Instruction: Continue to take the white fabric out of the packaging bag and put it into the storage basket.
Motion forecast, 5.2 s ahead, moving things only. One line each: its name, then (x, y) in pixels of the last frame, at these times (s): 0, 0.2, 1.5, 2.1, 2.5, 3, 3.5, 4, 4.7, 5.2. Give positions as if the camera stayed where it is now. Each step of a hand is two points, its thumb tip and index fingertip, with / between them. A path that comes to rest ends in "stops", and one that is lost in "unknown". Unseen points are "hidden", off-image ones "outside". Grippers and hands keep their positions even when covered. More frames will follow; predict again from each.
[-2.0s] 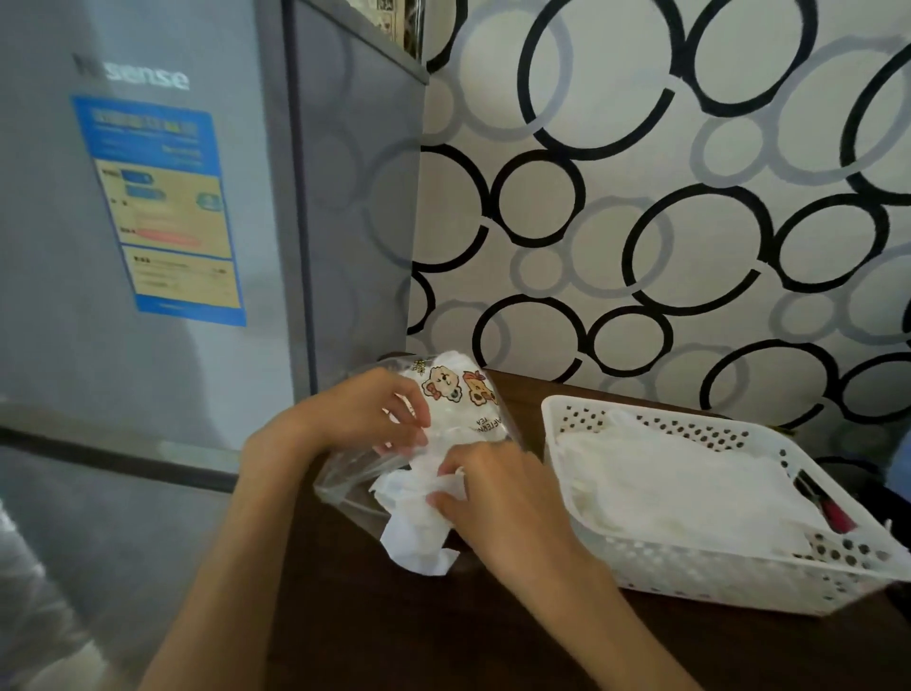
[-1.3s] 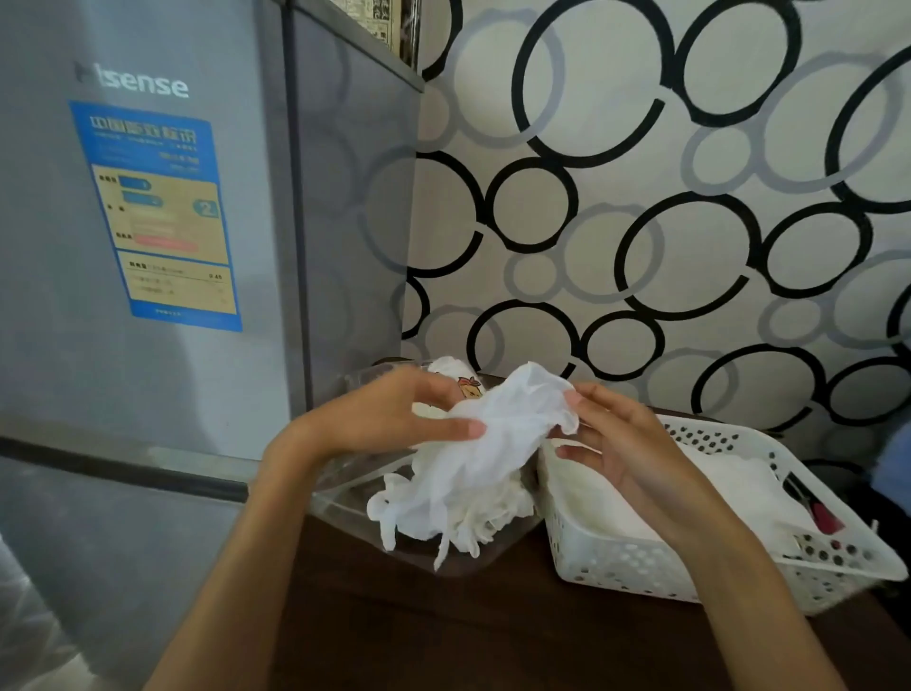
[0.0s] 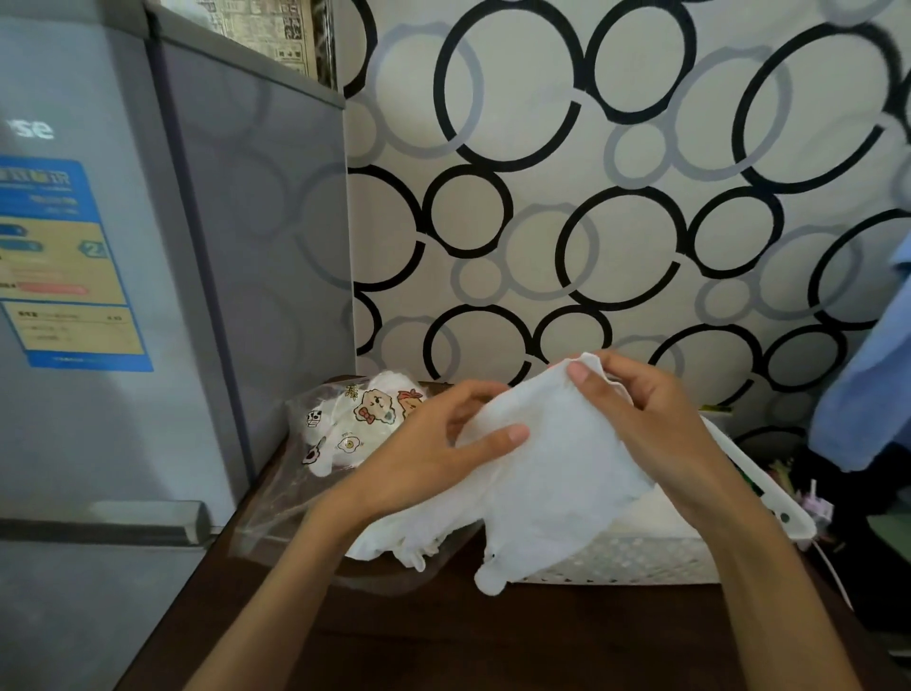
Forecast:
white fabric glove: (548, 470) (571, 471) (596, 473) (601, 473) (599, 476) (623, 481) (604, 480) (623, 475) stops
white fabric glove: hidden hidden hidden hidden hidden hidden hidden hidden (396, 501) (386, 517)
left hand: (525, 422)/(519, 398) (514, 397)/(522, 419) (583, 399)/(562, 393) (573, 412)/(573, 402) (547, 427)/(535, 434) (594, 485)/(593, 417) (583, 527)/(567, 436) (398, 491)/(396, 451) (378, 432)/(383, 425) (405, 493)/(414, 443)
right hand: (573, 362)/(551, 377) (638, 360)/(620, 359) (680, 418)/(673, 422) (684, 417)/(701, 416) (681, 422)/(701, 419) (687, 425)/(696, 385) (623, 508)/(640, 440) (513, 477)/(499, 445) (449, 473)/(437, 452) (396, 489)/(399, 463)

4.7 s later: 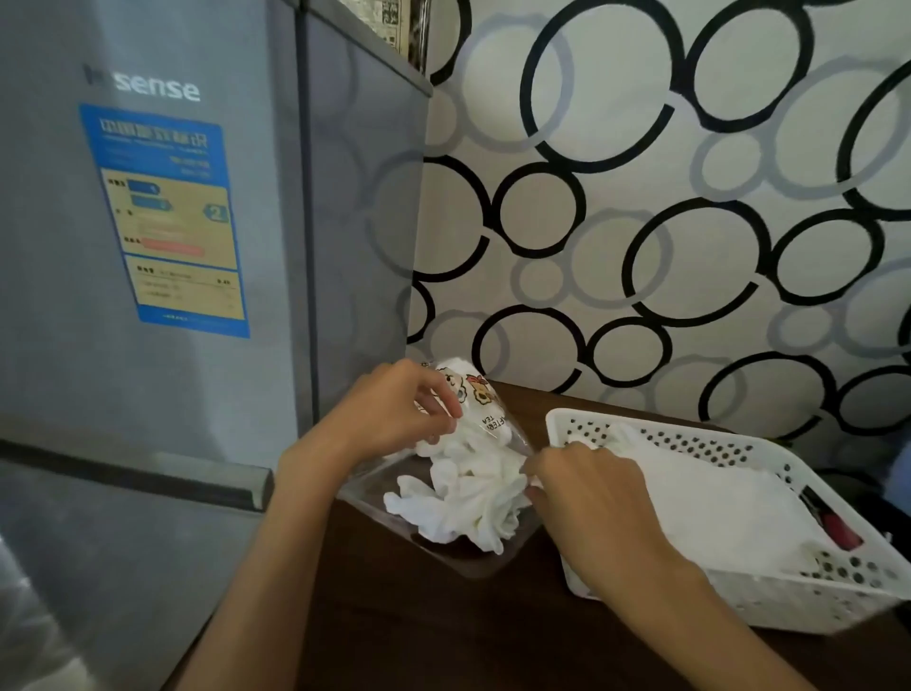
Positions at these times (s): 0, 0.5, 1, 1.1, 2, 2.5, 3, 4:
white fabric glove: (470, 496) (459, 511) (463, 515) (470, 521) (522, 510) (583, 470) (597, 510) (632, 508)
left hand: (456, 424)/(462, 418) (482, 489)/(491, 440) (474, 467)/(476, 459) (486, 483)/(478, 454) (485, 511)/(485, 441) (464, 506)/(484, 443) (599, 457)/(605, 467) (646, 437)/(639, 465)
right hand: (528, 475)/(513, 452) (475, 484)/(478, 458) (495, 504)/(493, 463) (500, 500)/(492, 481) (521, 470)/(504, 462) (617, 391)/(607, 375) (677, 448)/(647, 414) (718, 406)/(698, 411)

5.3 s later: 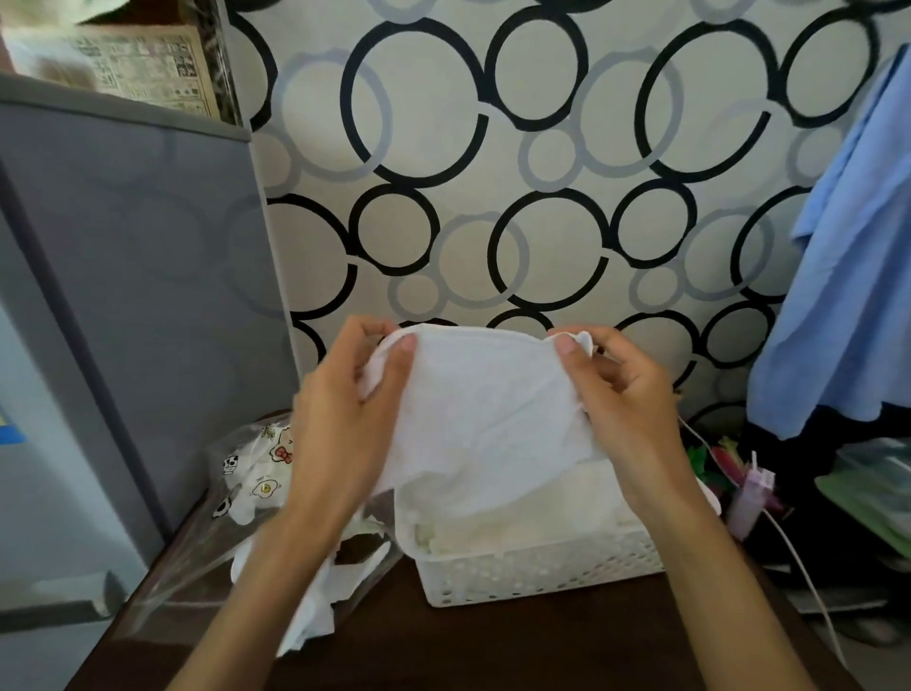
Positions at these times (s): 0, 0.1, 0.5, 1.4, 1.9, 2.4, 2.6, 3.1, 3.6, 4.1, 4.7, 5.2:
white fabric glove: (477, 416) (485, 435) (527, 476) (531, 478) (545, 480) stops
white fabric glove: hidden hidden hidden hidden hidden (272, 574) (283, 569) (285, 568) (291, 555) (293, 537) (250, 549) (197, 524)
left hand: (407, 333)/(409, 345) (431, 352)/(425, 357) (495, 421)/(480, 405) (504, 496)/(490, 427) (291, 551)/(292, 501) (255, 497)/(253, 506) (255, 498)/(258, 501) (290, 542)/(302, 496) (287, 470)/(287, 482) (259, 541)/(258, 535) (208, 512)/(225, 539) (132, 403)/(151, 421)
right hand: (566, 334)/(551, 337) (566, 352)/(553, 355) (599, 415)/(601, 413) (564, 490)/(570, 435) (438, 488)/(431, 479) (279, 556)/(280, 551) (296, 513)/(290, 516) (310, 481)/(296, 499) (278, 553)/(301, 486) (329, 513)/(306, 480) (329, 541)/(295, 531) (287, 618)/(270, 560)

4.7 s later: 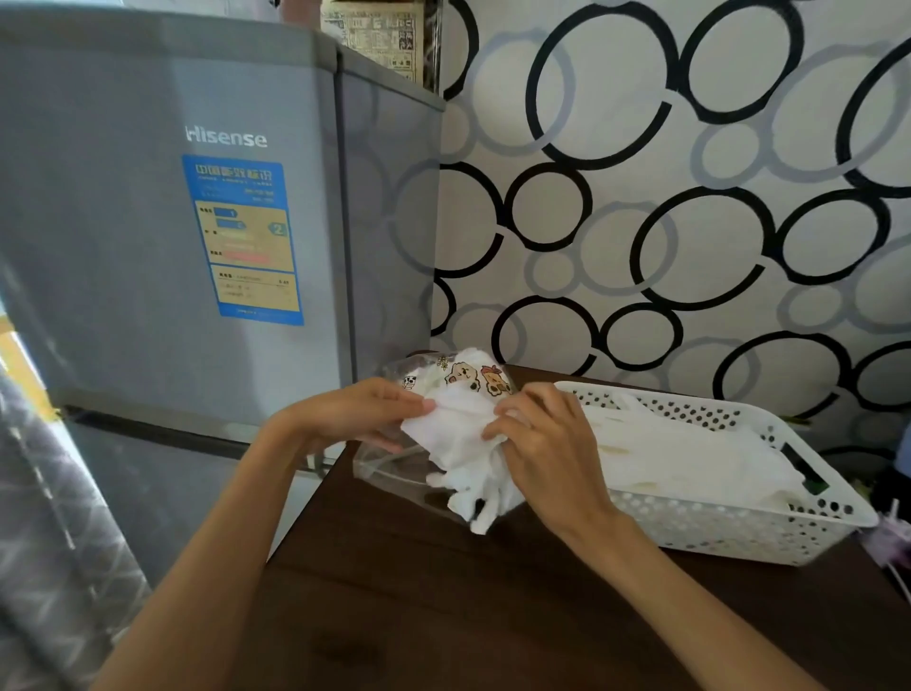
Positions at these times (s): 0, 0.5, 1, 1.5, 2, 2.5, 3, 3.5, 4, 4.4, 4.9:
white fabric glove: (458, 439) (429, 410) (432, 398) (457, 456) (469, 435) (545, 399) (612, 391) (683, 409) (711, 367) (775, 371) (672, 398)
left hand: (439, 403)/(448, 425) (398, 312)/(413, 327) (397, 329)/(411, 344) (454, 422)/(450, 416) (465, 482)/(418, 459) (449, 500)/(437, 470) (432, 456)/(447, 453) (612, 421)/(618, 400) (616, 337)/(580, 382) (596, 329)/(619, 347) (571, 325)/(560, 353)
right hand: (507, 452)/(488, 435) (465, 500)/(450, 457) (442, 489)/(443, 451) (462, 419)/(450, 355) (491, 412)/(497, 400) (556, 347)/(556, 354) (612, 329)/(609, 347) (674, 348)/(656, 328) (755, 332)/(739, 330) (831, 301)/(821, 305) (737, 379)/(729, 378)

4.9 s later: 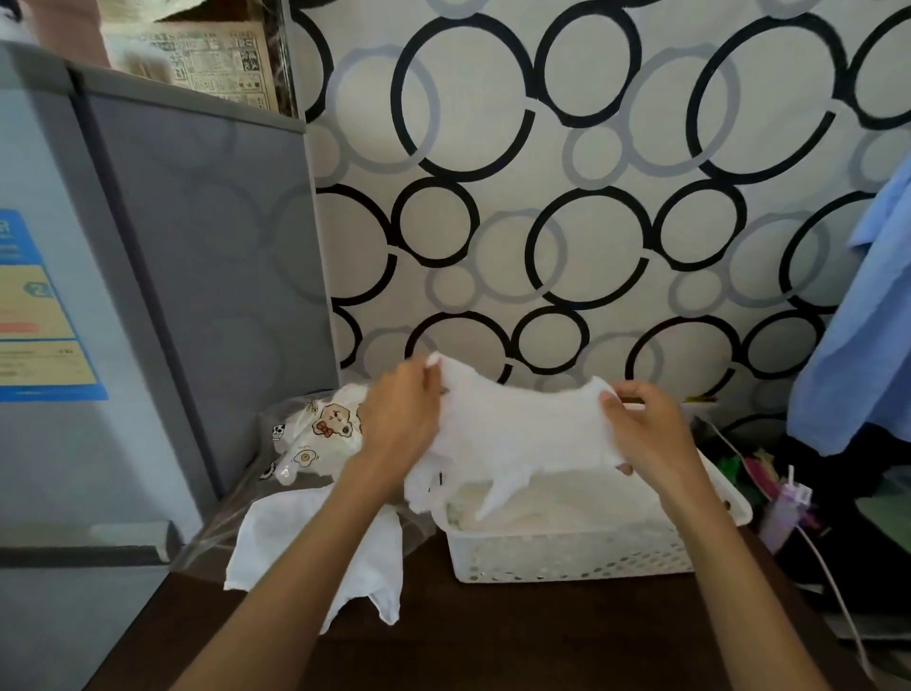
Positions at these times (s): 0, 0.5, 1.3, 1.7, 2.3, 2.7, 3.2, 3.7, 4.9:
white fabric glove: (512, 430) (564, 466) (527, 481) (527, 481) (527, 481) (527, 481) hidden hidden hidden
white fabric glove: (367, 570) (367, 570) (367, 570) (338, 556) (418, 514) (390, 515) (422, 459) (467, 436) (511, 409)
white fabric glove: (278, 530) (278, 530) (278, 530) (267, 556) (287, 555) (302, 564) stops
left hand: (432, 352)/(431, 382) (505, 383)/(488, 371) (411, 433)/(425, 423) (302, 520)/(293, 502) (306, 524)/(306, 476) (374, 454)/(364, 442) (359, 403)/(372, 420) (404, 439)/(409, 407) (433, 347)/(455, 370)
right hand: (605, 386)/(600, 385) (641, 410)/(659, 395) (565, 438)/(562, 408) (324, 570)/(341, 523) (419, 421)/(410, 429) (416, 406)/(406, 410) (422, 445)/(425, 417) (505, 377)/(492, 377) (578, 332)/(564, 334)

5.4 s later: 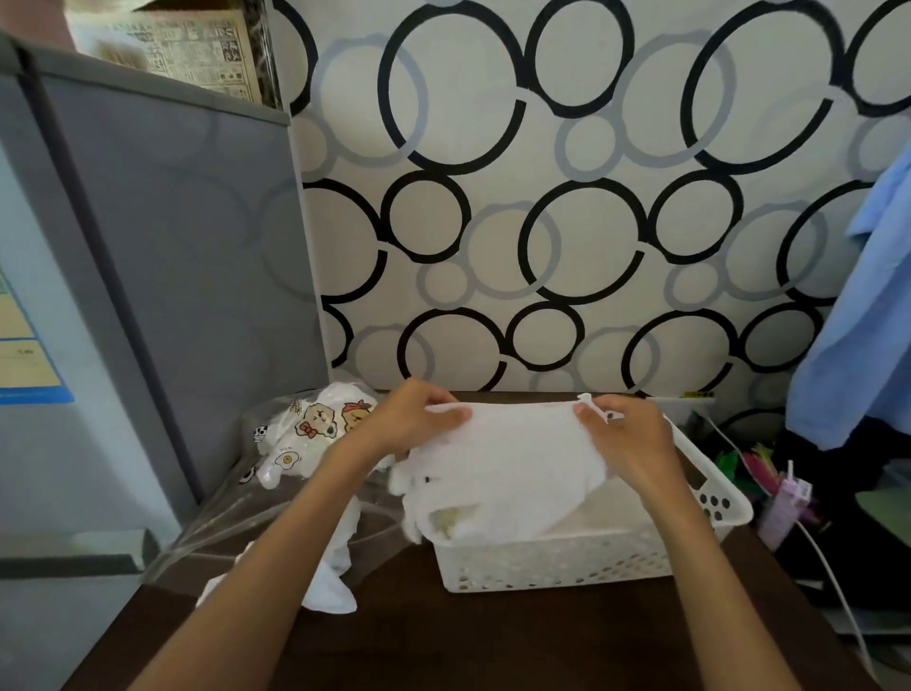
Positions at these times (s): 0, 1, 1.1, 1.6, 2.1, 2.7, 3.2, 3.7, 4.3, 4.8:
white fabric glove: (505, 467) (541, 475) (537, 471) (548, 472) (548, 472) (548, 472) (548, 472) hidden hidden hidden
white fabric glove: (325, 570) (325, 570) (325, 570) (325, 570) (280, 543) (380, 454) (370, 514) (470, 426) (506, 446) (556, 470)
left hand: (471, 406)/(466, 423) (519, 514)/(510, 433) (518, 508)/(508, 428) (266, 516)/(274, 497) (265, 386)/(297, 429) (350, 384)/(369, 398) (414, 435)/(406, 429) (370, 364)/(395, 394) (449, 369)/(456, 386) (498, 394)/(496, 372)
right hand: (581, 396)/(580, 401) (566, 502)/(565, 433) (566, 499)/(560, 439) (332, 520)/(320, 496) (296, 481)/(298, 484) (409, 439)/(414, 419) (396, 430)/(396, 415) (525, 332)/(516, 361) (564, 389)/(554, 401) (617, 405)/(634, 396)

